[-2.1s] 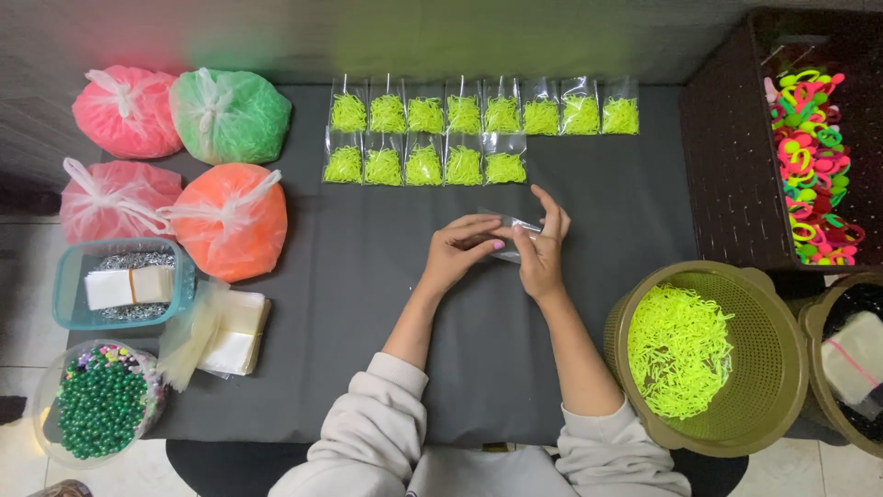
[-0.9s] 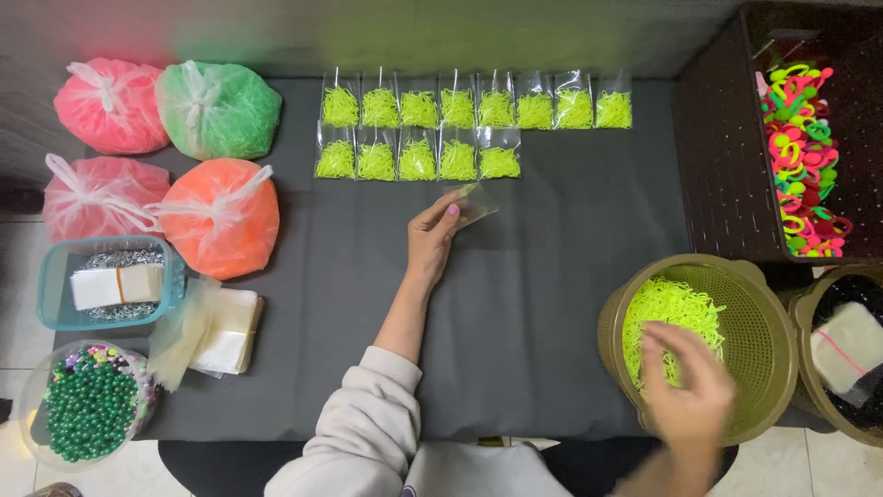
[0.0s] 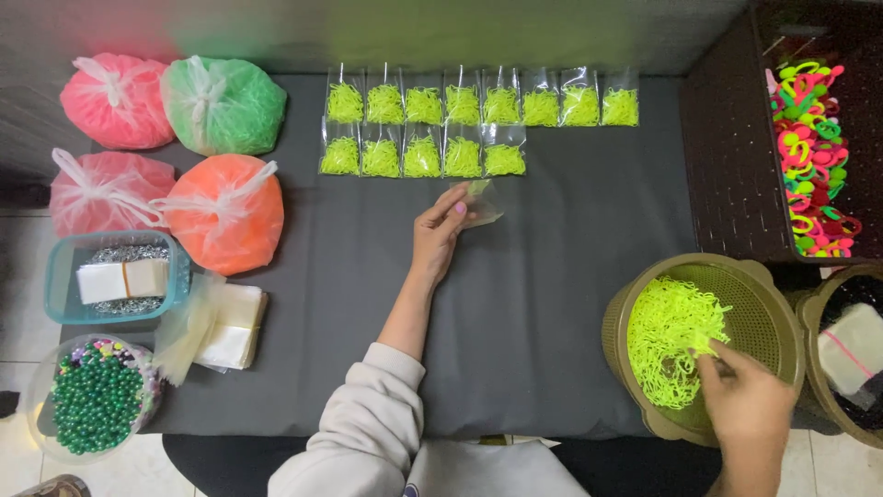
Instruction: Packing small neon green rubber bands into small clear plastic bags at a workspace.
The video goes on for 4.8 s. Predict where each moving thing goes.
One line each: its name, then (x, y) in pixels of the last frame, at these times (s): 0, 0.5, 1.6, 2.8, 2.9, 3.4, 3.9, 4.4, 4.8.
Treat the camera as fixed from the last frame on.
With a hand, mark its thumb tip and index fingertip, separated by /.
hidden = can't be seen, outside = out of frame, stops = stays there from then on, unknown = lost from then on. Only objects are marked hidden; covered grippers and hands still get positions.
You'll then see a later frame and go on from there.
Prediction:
small clear plastic bag: (479, 204) (482, 206) (501, 220) (507, 224) (507, 224) (504, 225) (497, 230) (502, 235) (506, 237)
bunch of neon green rubber bands: (697, 338) (611, 318) (512, 237) (509, 228) (510, 228) (504, 228) (492, 228) (492, 232) (491, 237)
left hand: (466, 207)/(466, 190) (469, 209)/(470, 193) (494, 224)/(493, 204) (509, 249)/(493, 198) (507, 248)/(493, 199) (507, 250)/(491, 201) (506, 243)/(493, 209) (506, 246)/(495, 214) (512, 255)/(502, 220)
right hand: (700, 355)/(715, 340) (619, 316)/(631, 307) (526, 235)/(520, 233) (562, 217)/(532, 222) (564, 218)/(535, 225) (572, 223)/(536, 231) (531, 242)/(507, 228) (539, 246)/(501, 233) (527, 249)/(491, 233)

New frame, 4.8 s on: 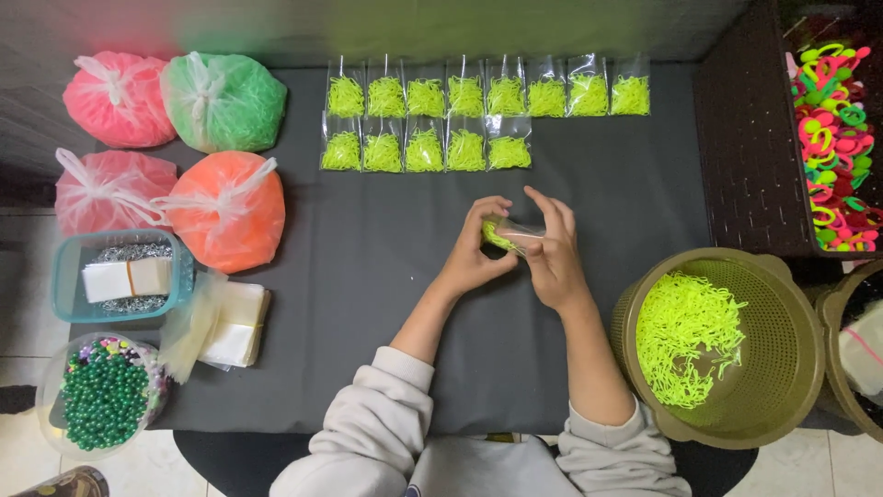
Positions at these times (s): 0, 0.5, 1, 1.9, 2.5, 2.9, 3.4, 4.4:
small clear plastic bag: (510, 235) (503, 228) (507, 232) (509, 234) (505, 232) (506, 233) (497, 221) (494, 219)
left hand: (517, 253)/(506, 217) (514, 244)/(495, 208) (511, 247)/(497, 211) (516, 249)/(500, 214) (512, 248)/(496, 213) (514, 247)/(497, 214) (507, 238)/(479, 204) (505, 239)/(479, 192)
right hand: (531, 247)/(496, 231) (568, 239)/(517, 229) (532, 239)/(499, 244) (524, 247)/(493, 232) (543, 243)/(509, 239) (539, 240)/(506, 244) (604, 248)/(547, 219) (521, 221)/(521, 218)

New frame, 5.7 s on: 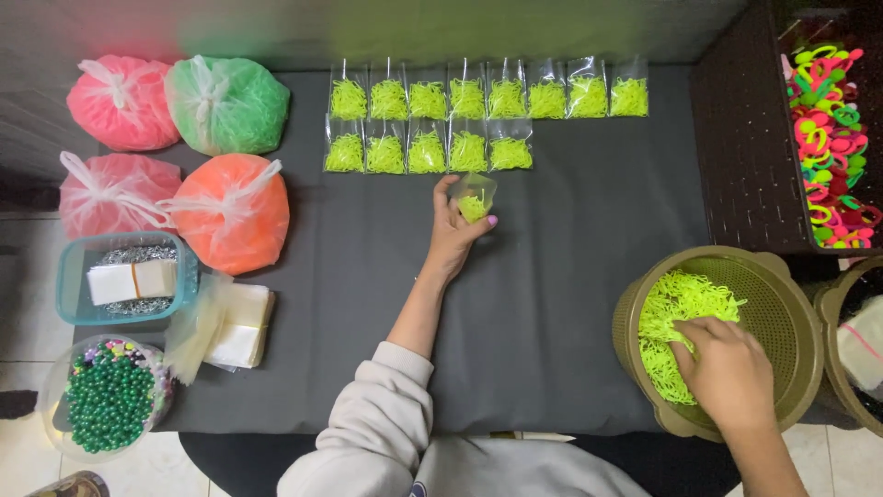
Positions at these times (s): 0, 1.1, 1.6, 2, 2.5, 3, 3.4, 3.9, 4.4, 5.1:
small clear plastic bag: (473, 197) (484, 206) (486, 213) (500, 219) (504, 221) (503, 222) (507, 226) (508, 225) (498, 208) (499, 209)
bunch of neon green rubber bands: (472, 208) (478, 215) (483, 217) (490, 222) hidden hidden hidden hidden hidden hidden
bunch of neon green rubber bands: (679, 331) (710, 313) (539, 218) (524, 222) (518, 225) (517, 223) hidden hidden hidden hidden
few loose neon green rubber bands: hidden hidden hidden hidden hidden (595, 221) (595, 221) (595, 221) (580, 244) (565, 267)
left hand: (492, 220)/(458, 180) (500, 226)/(474, 185) (506, 235)/(478, 190) (513, 243)/(492, 196) (515, 245)/(500, 200) (514, 247)/(501, 198) (517, 255)/(507, 203) (517, 255)/(505, 200) (508, 239)/(487, 187) (510, 241)/(488, 190)
right hand: (676, 348)/(675, 326) (713, 309)/(714, 305) (541, 219)/(547, 208) (523, 224)/(527, 211) (526, 227)/(520, 220) (529, 225)/(522, 209) (522, 228)/(526, 224) (525, 225)/(526, 218) (587, 225)/(583, 206) (564, 276)/(571, 254)

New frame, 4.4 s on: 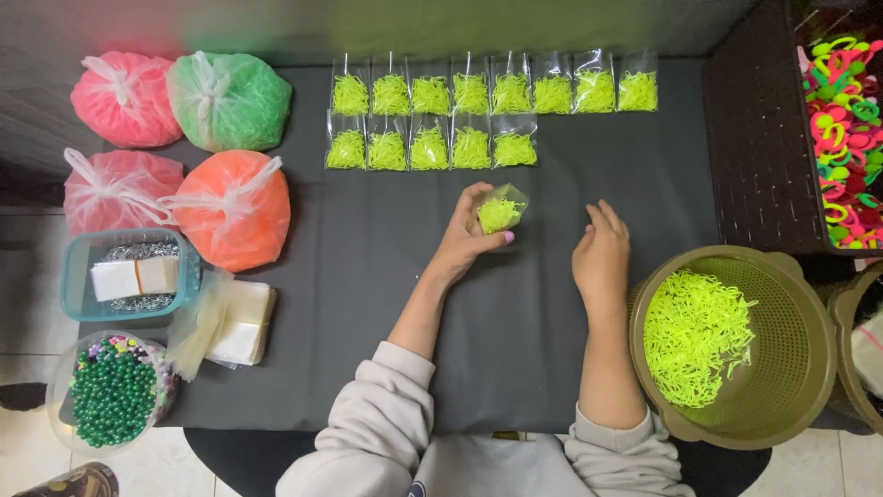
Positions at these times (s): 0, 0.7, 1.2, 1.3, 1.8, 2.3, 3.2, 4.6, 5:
small clear plastic bag: (502, 208) (503, 210) (502, 210) (503, 210) (517, 225) (516, 227) (523, 238) (525, 230) (529, 234)
few loose neon green rubber bands: (587, 246) (571, 269) (557, 283) (552, 285) (557, 227) hidden hidden hidden hidden
left hand: (513, 241)/(492, 188) (515, 242)/(493, 190) (515, 241)/(494, 190) (514, 240)/(493, 190) (525, 255)/(508, 197) (527, 258)/(512, 199) (521, 262)/(519, 200) (506, 236)/(500, 190) (516, 253)/(514, 198)
right hand: (594, 227)/(590, 207) (570, 278)/(578, 255) (548, 297)/(562, 275) (556, 292)/(560, 285) (559, 229)/(561, 226) (550, 228)/(541, 230) (550, 239)/(526, 233) (565, 233)/(528, 219) (559, 232)/(525, 221)

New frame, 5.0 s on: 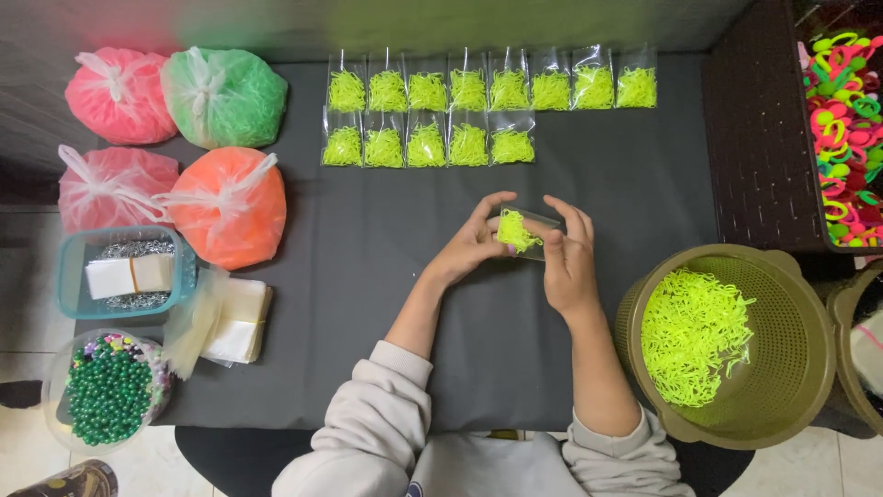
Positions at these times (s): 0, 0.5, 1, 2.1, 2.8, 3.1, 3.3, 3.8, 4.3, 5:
left hand: (514, 251)/(512, 196) (521, 266)/(522, 208) (525, 266)/(522, 208) (524, 269)/(524, 215) (523, 266)/(523, 214) (526, 264)/(520, 205) (524, 267)/(522, 210) (526, 266)/(523, 207) (508, 226)/(522, 205) (518, 235)/(512, 214)
right hand: (556, 230)/(522, 219) (544, 234)/(514, 222) (561, 228)/(526, 218) (538, 232)/(519, 223) (545, 230)/(516, 216) (565, 224)/(534, 229) (547, 228)/(523, 234) (570, 226)/(534, 223) (577, 224)/(538, 226) (531, 221)/(539, 210)

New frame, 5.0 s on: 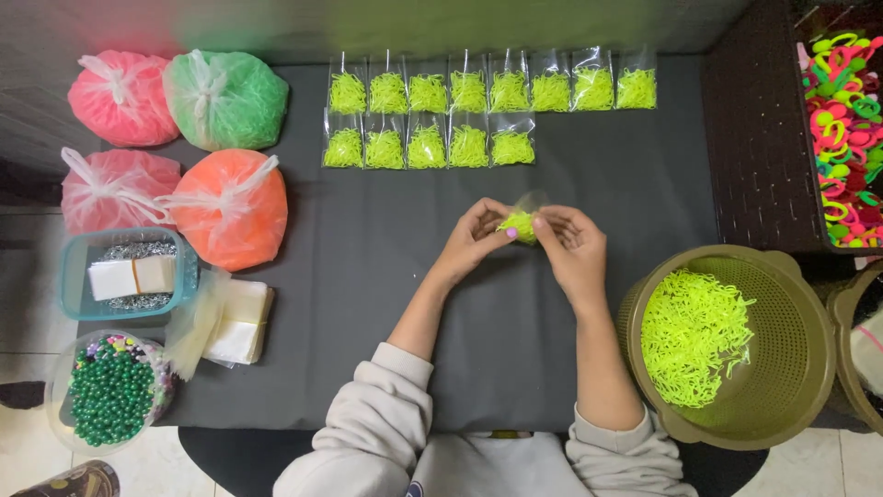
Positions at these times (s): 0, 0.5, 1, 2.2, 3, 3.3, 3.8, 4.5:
small clear plastic bag: (520, 221) (516, 249) (513, 249) (517, 232) (569, 188) (566, 183) (566, 160) (560, 143)
left hand: (518, 234)/(513, 213) (513, 236)/(515, 226) (512, 235)/(514, 224) (502, 222)/(505, 205) (503, 218)/(499, 191) (502, 216)/(500, 193) stops
right hand: (531, 220)/(540, 209) (522, 236)/(526, 234) (516, 234)/(524, 227) (529, 220)/(534, 208) (578, 202)/(632, 173) (530, 216)/(554, 194) (524, 201)/(572, 173) (522, 183)/(551, 167)

